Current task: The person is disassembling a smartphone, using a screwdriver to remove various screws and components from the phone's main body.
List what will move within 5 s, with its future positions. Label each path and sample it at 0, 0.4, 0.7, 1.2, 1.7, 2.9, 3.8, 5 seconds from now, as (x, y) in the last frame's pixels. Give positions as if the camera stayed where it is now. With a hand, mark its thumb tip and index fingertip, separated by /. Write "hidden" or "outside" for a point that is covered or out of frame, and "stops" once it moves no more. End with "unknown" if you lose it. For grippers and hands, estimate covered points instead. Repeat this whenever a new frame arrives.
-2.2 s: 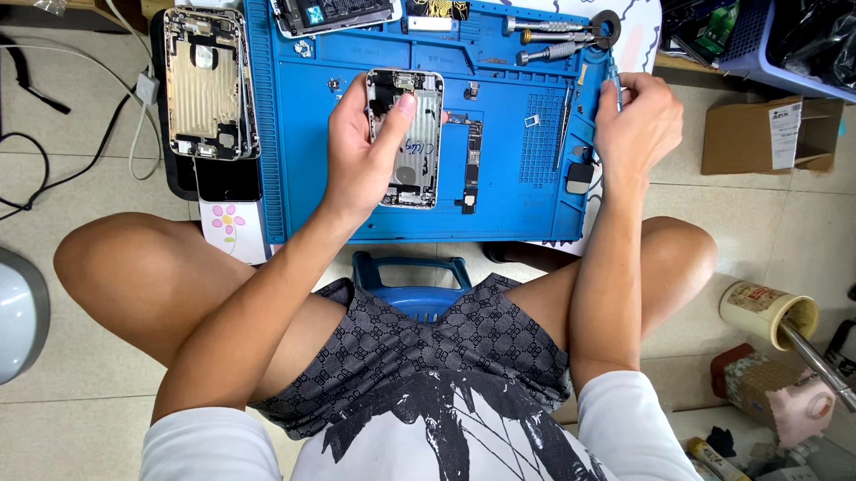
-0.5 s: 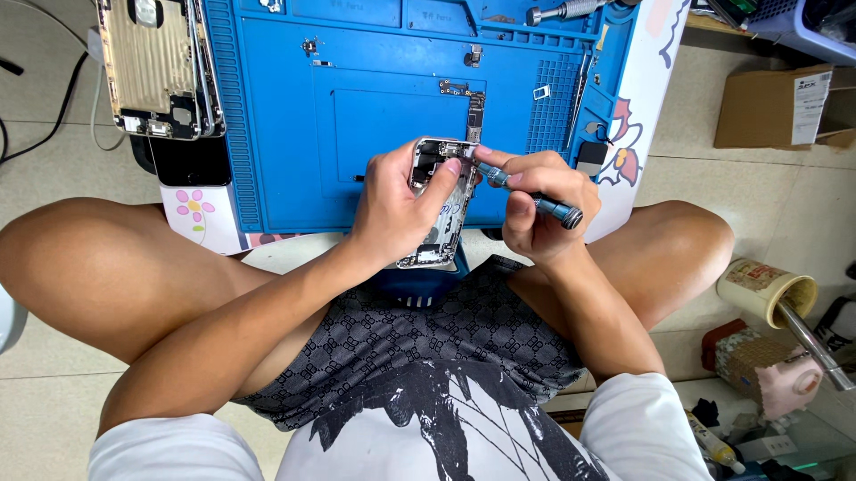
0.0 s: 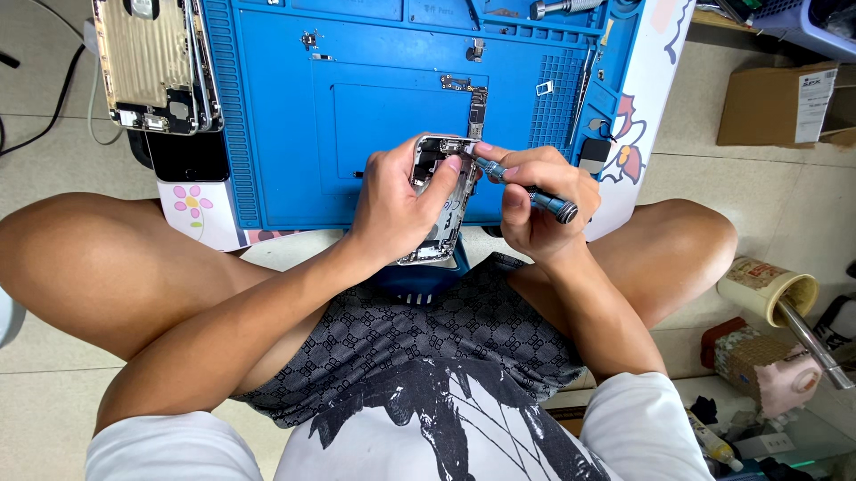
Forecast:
open silver phone housing: (441, 202) (441, 202) (440, 194) (418, 153) (420, 154) (424, 169) stops
blue precision screwdriver: (516, 183) (512, 180) (512, 171) (551, 145) (583, 116) (548, 124) (538, 124) (466, 114)
left hand: (447, 162)/(467, 163) (442, 162)/(461, 157) (439, 156)/(458, 143) (426, 110)/(424, 83) (428, 116)/(422, 86) (440, 138)/(431, 109) (434, 141)/(421, 105) (436, 136)/(410, 104)
right hand: (510, 188)/(507, 177) (505, 182)/(504, 175) (505, 172)/(514, 168) (554, 144)/(567, 142) (597, 113)/(599, 117) (551, 122)/(560, 124) (540, 120)/(546, 122) (452, 105)/(454, 109)

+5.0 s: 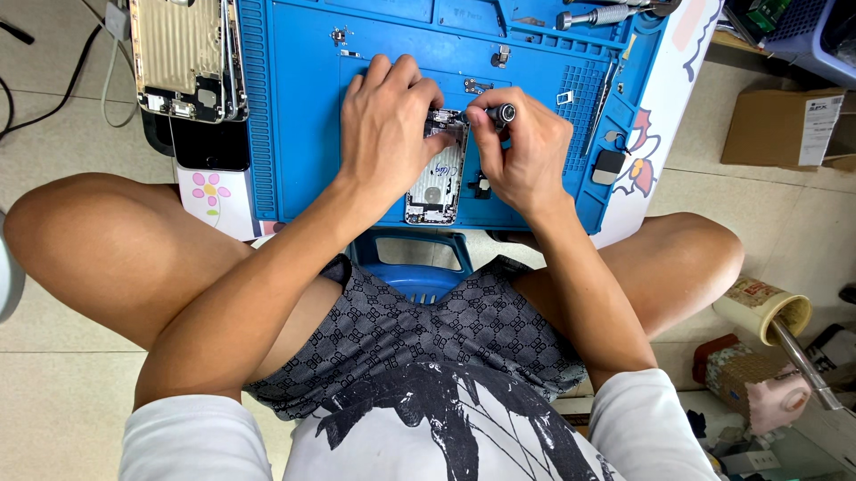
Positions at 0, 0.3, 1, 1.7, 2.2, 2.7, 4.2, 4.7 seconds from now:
blue precision screwdriver: (490, 116) (486, 112) (494, 105) (476, 120) (478, 113) (471, 118) (471, 115) hidden
right hand: (477, 107)/(477, 111) (472, 102)/(471, 106) (479, 98)/(485, 101) (455, 106)/(486, 111) (460, 111)/(475, 100) (466, 116)/(472, 116) (467, 101)/(473, 107) (464, 110)/(468, 106)

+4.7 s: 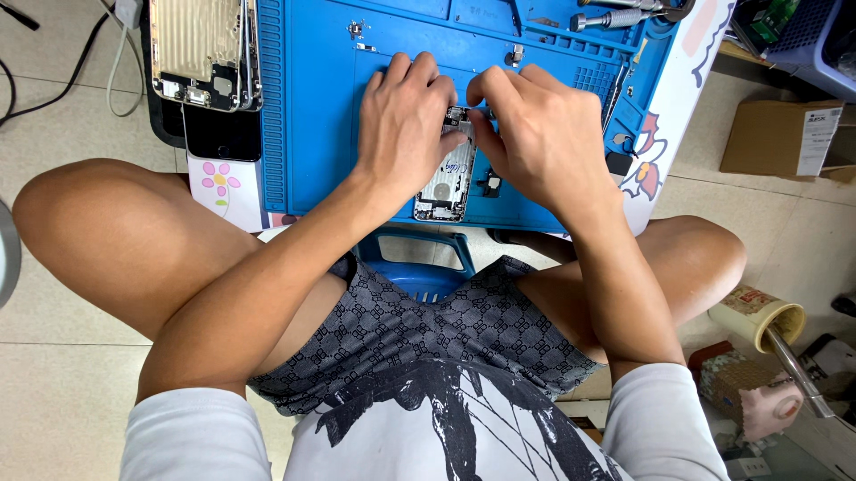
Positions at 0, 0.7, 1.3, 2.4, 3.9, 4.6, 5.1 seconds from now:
blue precision screwdriver: hidden hidden hidden hidden (538, 114) (557, 93) (569, 89)
left hand: (463, 138)/(447, 100) (465, 138)/(446, 100) (463, 137)/(443, 105) (464, 137)/(445, 110) (491, 91)/(512, 64) (491, 75)/(505, 52) (486, 65)/(492, 55)
right hand: (480, 105)/(485, 101) (477, 103)/(483, 98) (491, 113)/(473, 103) (483, 103)/(481, 102) (536, 111)/(535, 96) (566, 87)/(555, 80) (579, 79)/(569, 73)

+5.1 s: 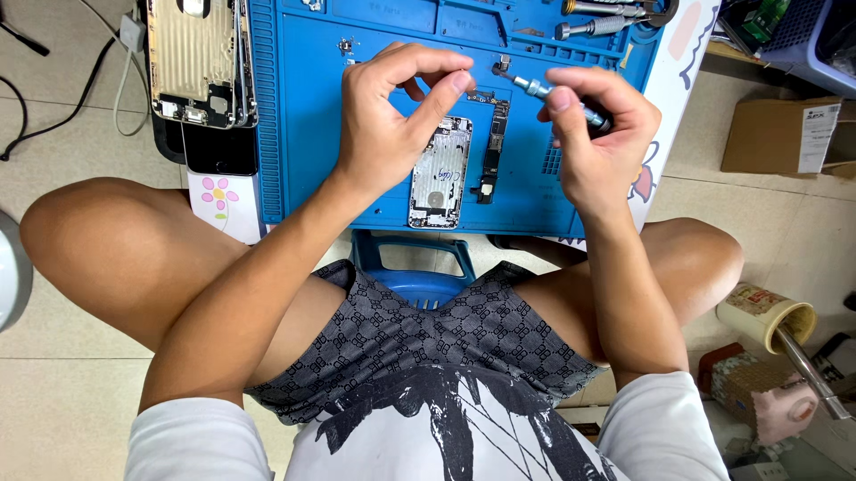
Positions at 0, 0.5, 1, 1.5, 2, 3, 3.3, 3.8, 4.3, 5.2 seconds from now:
blue precision screwdriver: (551, 96) (554, 127) (522, 142) (512, 137) (512, 132) (511, 126) (513, 123) (553, 125) (543, 135) (514, 125)
left hand: (466, 76)/(472, 67) (490, 110)/(478, 109) (479, 104)/(467, 123) (479, 108)/(462, 133) (468, 93)/(459, 124) (483, 116)/(464, 128) (485, 114)/(470, 125) (444, 138)/(442, 120) (440, 138)/(438, 120) (444, 137)/(433, 122)
right hand: (560, 87)/(550, 80) (500, 117)/(507, 118) (484, 123)/(484, 128) (494, 135)/(490, 138) (480, 127)/(482, 136) (490, 128)/(492, 135) (492, 126)/(496, 131) (557, 133)/(555, 123) (547, 143)/(541, 131) (491, 126)/(489, 119)

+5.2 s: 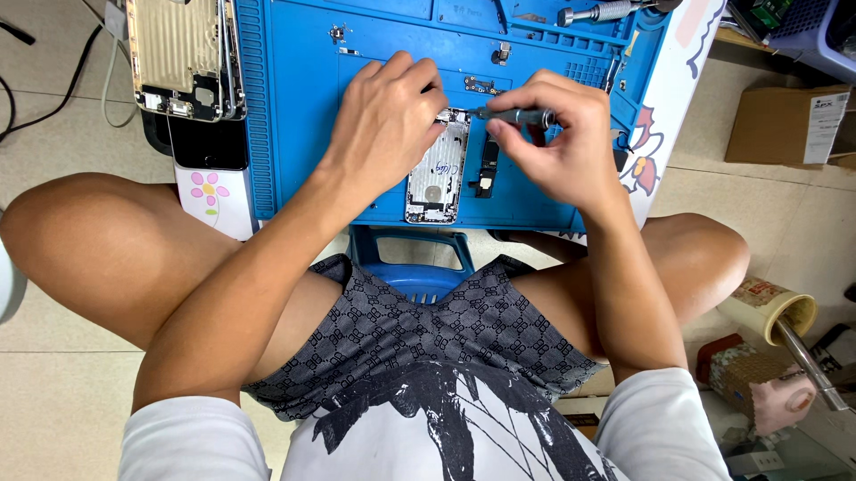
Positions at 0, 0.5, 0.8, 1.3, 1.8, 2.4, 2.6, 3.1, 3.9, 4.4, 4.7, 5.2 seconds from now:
blue precision screwdriver: (515, 116) (480, 111) (477, 111) (477, 112) (459, 102) hidden hidden hidden hidden hidden hidden hidden
left hand: (443, 128)/(431, 113) (438, 123)/(431, 113) (439, 122)/(431, 111) (432, 120)/(435, 109) (438, 114)/(440, 104) (460, 119)/(443, 112) (451, 106)/(429, 116) (471, 110)/(463, 83) (463, 105)/(446, 101) (452, 106)/(467, 79) (461, 108)/(483, 68) (465, 109)/(481, 74)
right hand: (491, 118)/(489, 111) (466, 110)/(469, 106) (464, 110)/(467, 105) (459, 116)/(462, 107) (451, 108)/(465, 93) (452, 80)/(453, 78) (447, 85)/(449, 78) (451, 88)/(449, 79) (449, 94)/(449, 82) (443, 93)/(442, 81) (454, 88)/(454, 76) (447, 93)/(448, 80)

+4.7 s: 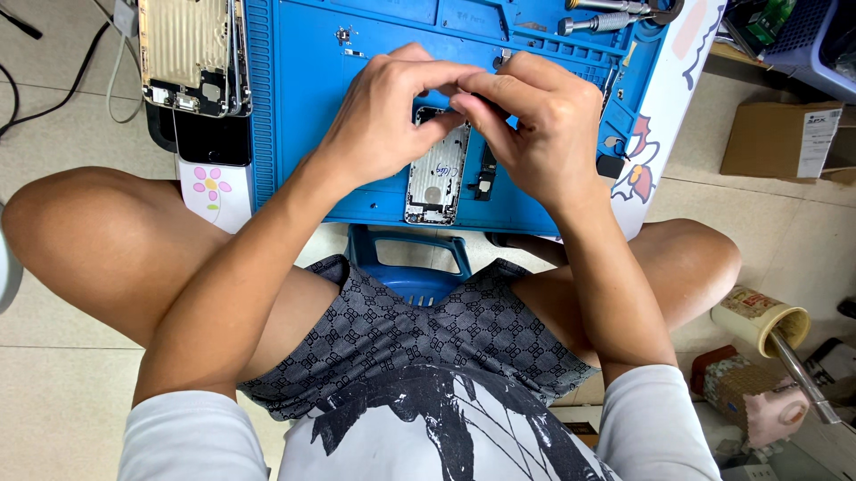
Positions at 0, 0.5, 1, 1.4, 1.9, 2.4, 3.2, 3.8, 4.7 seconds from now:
left hand: (465, 112)/(487, 72) (469, 112)/(486, 78) (465, 110)/(486, 76) (476, 111)/(482, 90) (472, 111)/(453, 101) (471, 112)/(439, 103) (452, 114)/(461, 107) (449, 125)/(448, 94) (430, 125)/(434, 106)
right hand: (459, 90)/(459, 79) (452, 95)/(453, 82) (451, 94)/(454, 83) (453, 94)/(455, 81) (446, 99)/(450, 84) (448, 97)/(451, 86) (445, 98)/(445, 87) (448, 94)/(450, 83) (472, 92)/(488, 96)

